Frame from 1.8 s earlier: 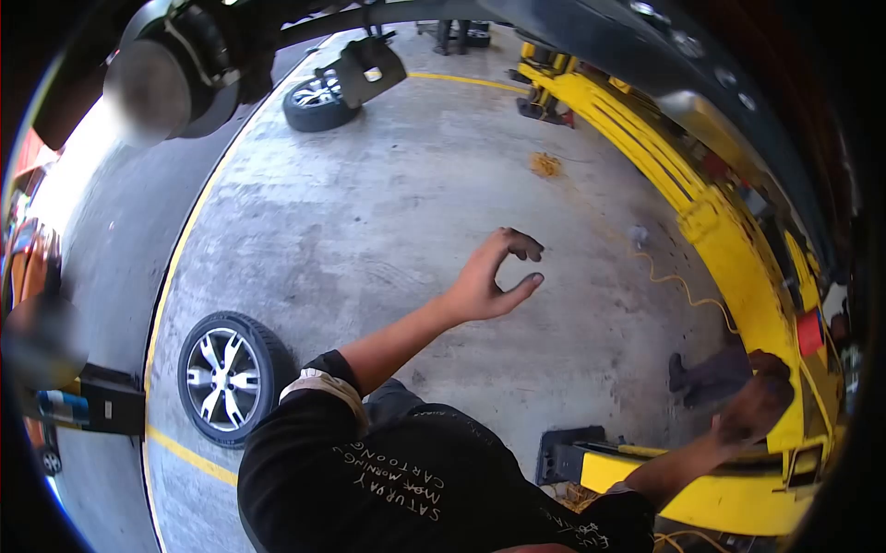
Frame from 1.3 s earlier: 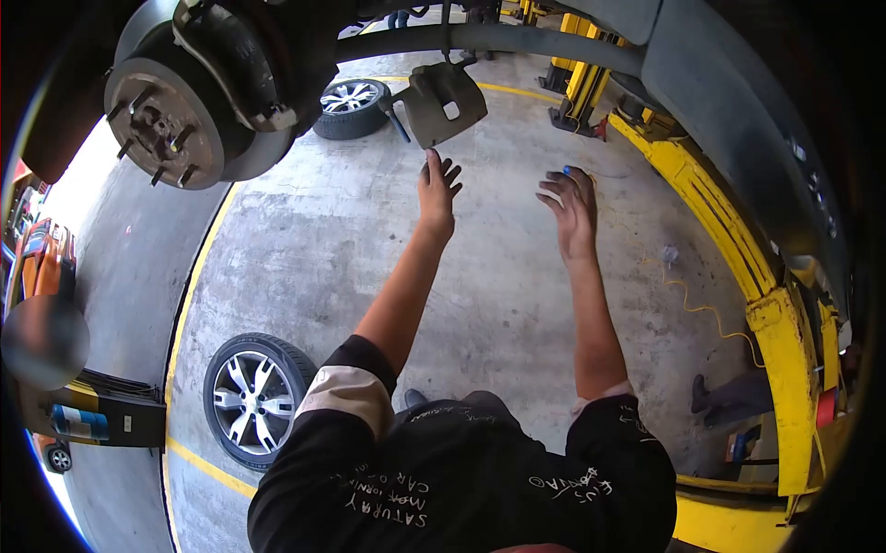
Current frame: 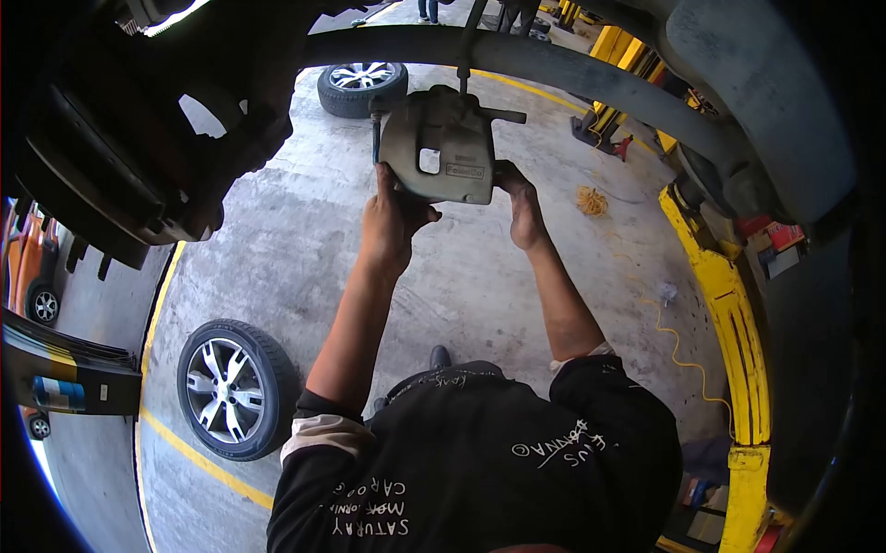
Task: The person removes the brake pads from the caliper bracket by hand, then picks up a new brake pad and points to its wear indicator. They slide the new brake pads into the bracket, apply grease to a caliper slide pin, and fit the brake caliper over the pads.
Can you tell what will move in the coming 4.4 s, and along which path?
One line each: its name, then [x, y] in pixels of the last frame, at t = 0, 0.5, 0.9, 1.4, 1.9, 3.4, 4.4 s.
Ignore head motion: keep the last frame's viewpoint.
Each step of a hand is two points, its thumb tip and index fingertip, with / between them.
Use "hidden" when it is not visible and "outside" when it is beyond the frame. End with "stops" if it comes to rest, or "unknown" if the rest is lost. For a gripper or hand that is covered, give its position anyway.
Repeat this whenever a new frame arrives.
gray metal brake caliper: [439, 145] [443, 149] [443, 149] [447, 151] [442, 151] [434, 146] [455, 134]
left hand: [379, 164]/[418, 176] [382, 170]/[425, 182] [382, 172]/[431, 186] [385, 175]/[432, 186] [383, 174]/[432, 188] [381, 174]/[422, 185] [465, 160]/[473, 99]
right hand: [521, 189]/[480, 173] [524, 173]/[480, 164] [456, 184]/[433, 169] [449, 184]/[433, 163] [504, 132]/[465, 117] [508, 114]/[452, 120] [556, 268]/[525, 246]

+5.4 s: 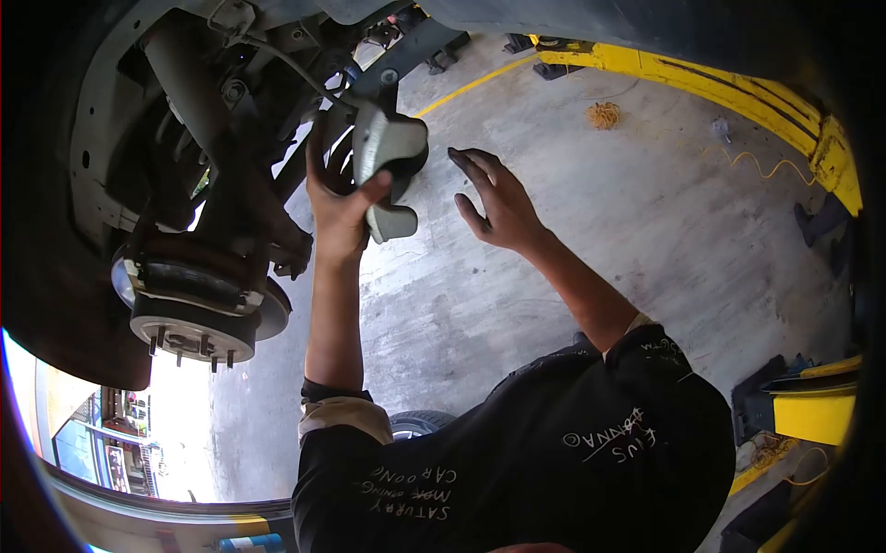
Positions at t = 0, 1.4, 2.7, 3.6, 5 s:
gray metal brake caliper: [386, 163] [373, 152] [351, 153] [355, 156] [359, 149]
left hand: [391, 173]/[328, 115] [359, 150]/[322, 113] [320, 152]/[315, 141] [335, 152]/[304, 122] [340, 144]/[308, 115]
right hand: [461, 196]/[451, 151] [462, 211]/[429, 179] unknown

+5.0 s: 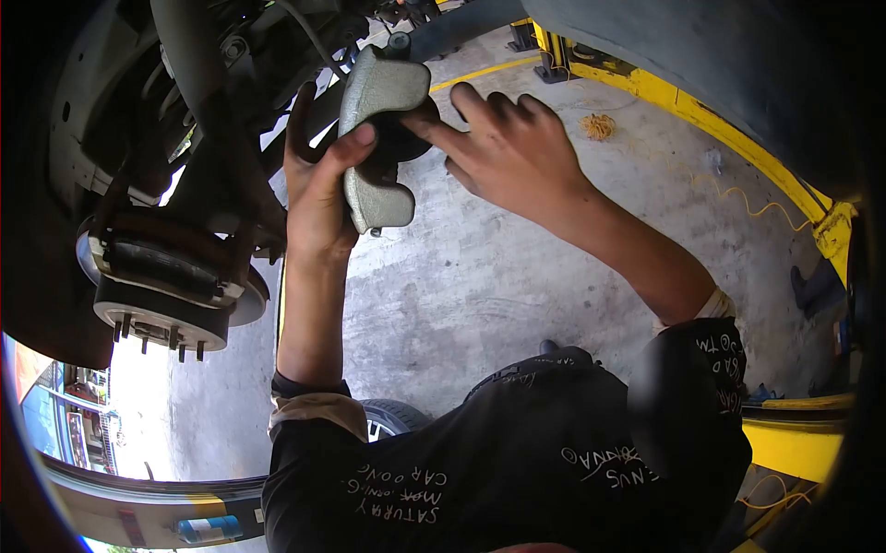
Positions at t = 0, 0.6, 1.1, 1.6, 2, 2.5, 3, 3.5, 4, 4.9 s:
gray metal brake caliper: [381, 135] [389, 134] [392, 136] [399, 137] [409, 137] [406, 137] [426, 149] [410, 155] [419, 150] [227, 123]
left hand: [368, 128]/[323, 85] [382, 132]/[329, 84] [386, 134]/[331, 84] [395, 135]/[340, 83] [411, 136]/[342, 81] [410, 139]/[341, 83] [455, 184]/[359, 104] [440, 191]/[364, 123] [446, 202]/[348, 115] [43, 198]/[48, 152]
right hand: [463, 146]/[408, 116] [486, 157]/[432, 119] [472, 155]/[431, 116] [482, 172]/[450, 150] [490, 182]/[502, 182] [480, 184]/[427, 157] [587, 153]/[522, 148] [530, 142]/[542, 186] [460, 177]/[421, 83] [198, 141]/outside

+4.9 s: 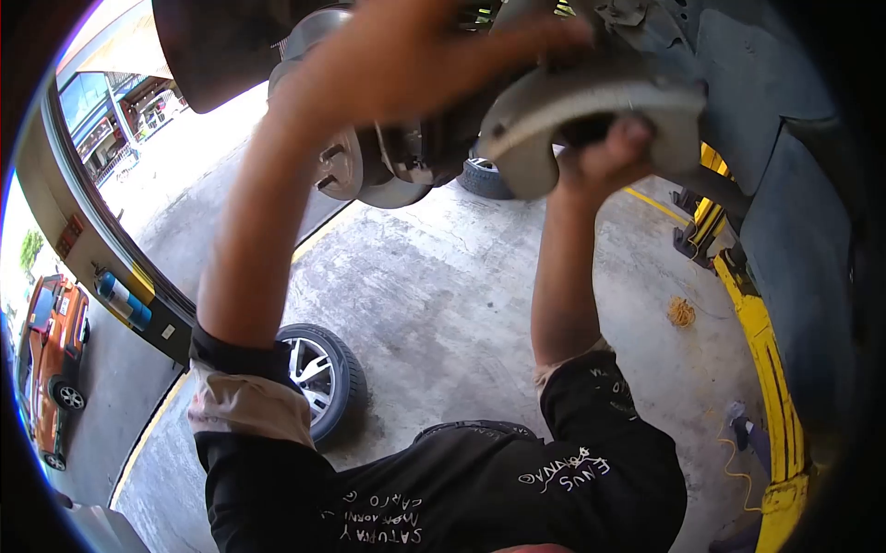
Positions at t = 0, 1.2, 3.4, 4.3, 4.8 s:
gray metal brake caliper: [592, 113] [460, 5] [446, 4] outside [462, 4]
left hand: [577, 20]/outside [426, 16]/outside outside outside outside
right hand: [605, 118]/[689, 94] outside outside outside outside

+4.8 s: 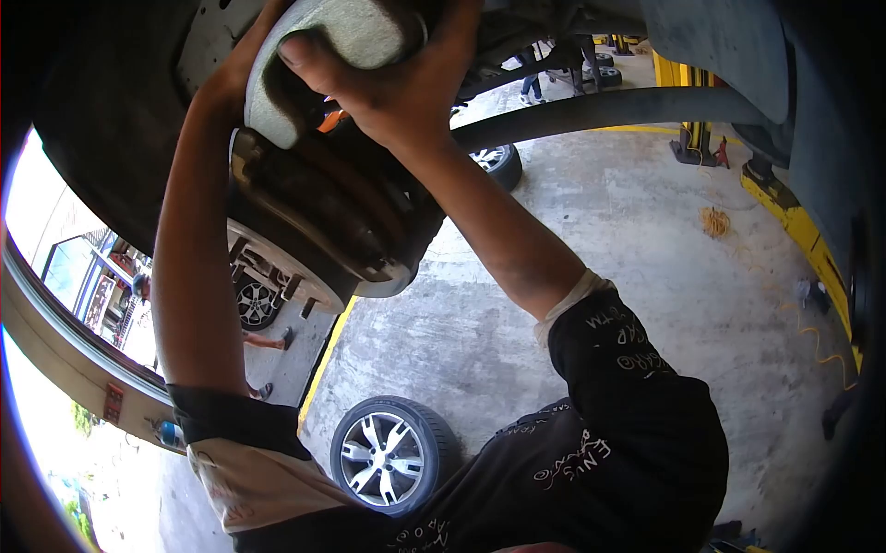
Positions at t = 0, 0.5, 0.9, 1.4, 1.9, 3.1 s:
gray metal brake caliper: [332, 48] [331, 57] [341, 58] [348, 50] [340, 60] [381, 121]
left hand: [302, 29]/[311, 13] [312, 28]/[319, 21] [296, 59]/[304, 57] [309, 58]/[312, 62] [305, 79]/[315, 20] [302, 17]/[311, 48]
right hand: [287, 55]/outside [288, 69]/outside [291, 64]/outside [283, 68]/outside [289, 92]/outside [425, 130]/[516, 43]

